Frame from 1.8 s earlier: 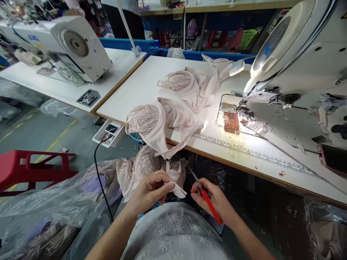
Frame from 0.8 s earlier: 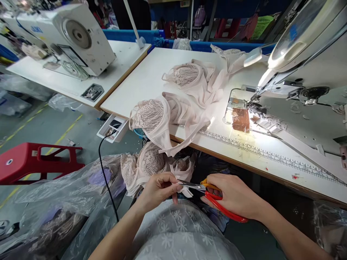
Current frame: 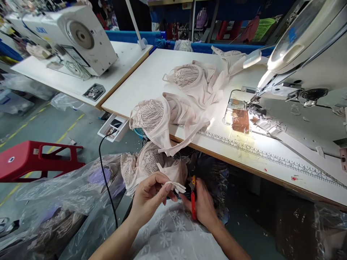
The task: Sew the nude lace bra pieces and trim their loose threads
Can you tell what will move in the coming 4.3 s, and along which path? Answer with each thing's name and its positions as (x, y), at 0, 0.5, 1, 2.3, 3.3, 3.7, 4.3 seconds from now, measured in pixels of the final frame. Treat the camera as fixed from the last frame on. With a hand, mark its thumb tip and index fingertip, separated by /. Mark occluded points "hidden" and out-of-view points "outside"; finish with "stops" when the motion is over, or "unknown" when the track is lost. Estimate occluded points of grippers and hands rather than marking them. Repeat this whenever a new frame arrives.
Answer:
red and yellow scissors: (193, 195) (194, 197) (195, 196) (225, 122) (201, 162) (192, 183) (203, 177)
nude lace bra piece: (157, 163) (147, 172) (132, 169) (100, 185) stops
nude lace bra piece: (162, 118) (162, 118) (162, 118) (153, 158) (169, 171) (167, 170) (175, 175)
nude lace bra piece: (192, 79) (192, 79) (192, 79) (187, 97) (189, 123) (197, 124) (191, 124)
nude lace bra piece: (232, 59) (232, 59) (232, 59) (219, 59) (206, 81) (209, 83) (208, 83)
left hand: (170, 184)/(170, 189) (178, 199)/(180, 178) (105, 175)/(114, 167) (99, 159)/(116, 167) (173, 160)/(174, 165) (174, 168)/(176, 171) (180, 173)/(181, 180)
right hand: (185, 192)/(190, 180) (190, 195)/(188, 193) (189, 188)/(187, 189) (198, 134)/(207, 130) (179, 166)/(185, 161) (182, 186)/(191, 190) (186, 178)/(192, 175)

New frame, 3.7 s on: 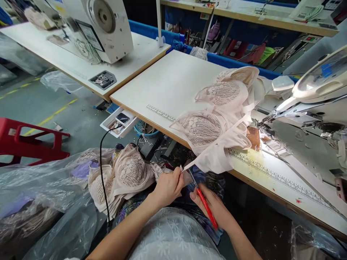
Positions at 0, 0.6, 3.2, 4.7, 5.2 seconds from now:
red and yellow scissors: (200, 194) (218, 190) (258, 211) (236, 183) (235, 190)
nude lace bra piece: (171, 176) (185, 183) (207, 188) (199, 180) (202, 180)
left hand: (181, 175)/(181, 178) (192, 183)/(192, 190) (205, 194)/(217, 188) (214, 171)/(206, 174) (216, 174)/(209, 177)
right hand: (189, 195)/(197, 200) (201, 189)/(204, 186) (238, 196)/(243, 199) (218, 177)/(222, 175) (220, 182)/(224, 177)

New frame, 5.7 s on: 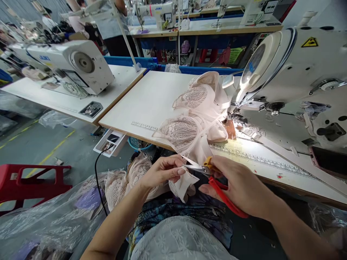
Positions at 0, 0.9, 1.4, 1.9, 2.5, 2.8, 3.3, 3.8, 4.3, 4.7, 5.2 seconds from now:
red and yellow scissors: (211, 176) (213, 179) (197, 175) (173, 142) (192, 137) (174, 154) (177, 150) (180, 148) (179, 148) (178, 144) (176, 143)
nude lace bra piece: (180, 182) (176, 189) (145, 164) (98, 64) (153, 105) (151, 105) stops
nude lace bra piece: (186, 132) (186, 132) (186, 132) (186, 132) (202, 119) (198, 118) stops
left hand: (185, 172)/(183, 175) (185, 175)/(178, 181) (126, 145)/(128, 150) (86, 25)/(90, 30) (154, 138)/(157, 136) (155, 133)/(157, 135) (149, 125)/(151, 128) (156, 138)/(165, 134) (137, 128)/(143, 123) (158, 135)/(159, 130) (146, 132)/(152, 129)
right hand: (198, 184)/(214, 178) (215, 177)/(226, 185) (193, 173)/(197, 174) (174, 145)/(173, 139) (187, 135)/(190, 134) (179, 147)/(173, 148) (184, 146)/(178, 148) (185, 144)/(181, 146) (186, 142)/(182, 146) (184, 140)/(181, 142) (183, 138)/(180, 139)

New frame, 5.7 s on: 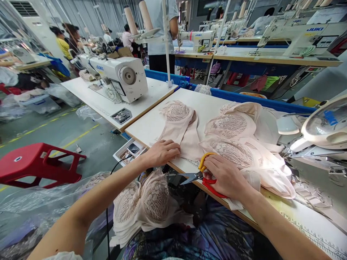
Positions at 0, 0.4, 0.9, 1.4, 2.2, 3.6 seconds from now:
left hand: (176, 155)/(179, 155) (175, 149)/(175, 149) (171, 148)/(176, 148) (173, 151)/(177, 148) (171, 148)/(176, 148) (171, 148)/(176, 150)

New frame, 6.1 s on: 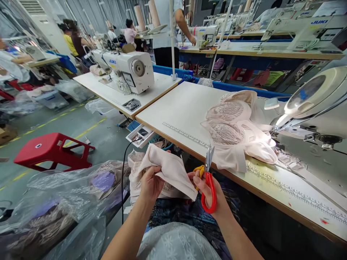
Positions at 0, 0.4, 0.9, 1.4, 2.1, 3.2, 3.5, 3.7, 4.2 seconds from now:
red and yellow scissors: (206, 178) (209, 178) (208, 178) (207, 177) (204, 178) (222, 192) (227, 194) (225, 199) (206, 198)
nude lace bra piece: (162, 168) (162, 170) (158, 173) (157, 174) (157, 175) (164, 176) (171, 170) (169, 163) (168, 182)
right hand: (195, 177)/(195, 179) (195, 180)/(199, 180) (194, 178)/(200, 178) (192, 179)/(199, 178) (191, 178)/(198, 179) (207, 194)/(212, 192) (213, 193)/(218, 191) (214, 190)/(218, 190) (204, 195)/(207, 196)

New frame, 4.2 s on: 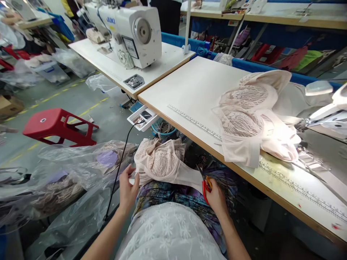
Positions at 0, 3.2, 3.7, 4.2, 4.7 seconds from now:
red and yellow scissors: (205, 185) hidden hidden (209, 208) (203, 196)
nude lace bra piece: (169, 166) hidden hidden (159, 165) (155, 163)

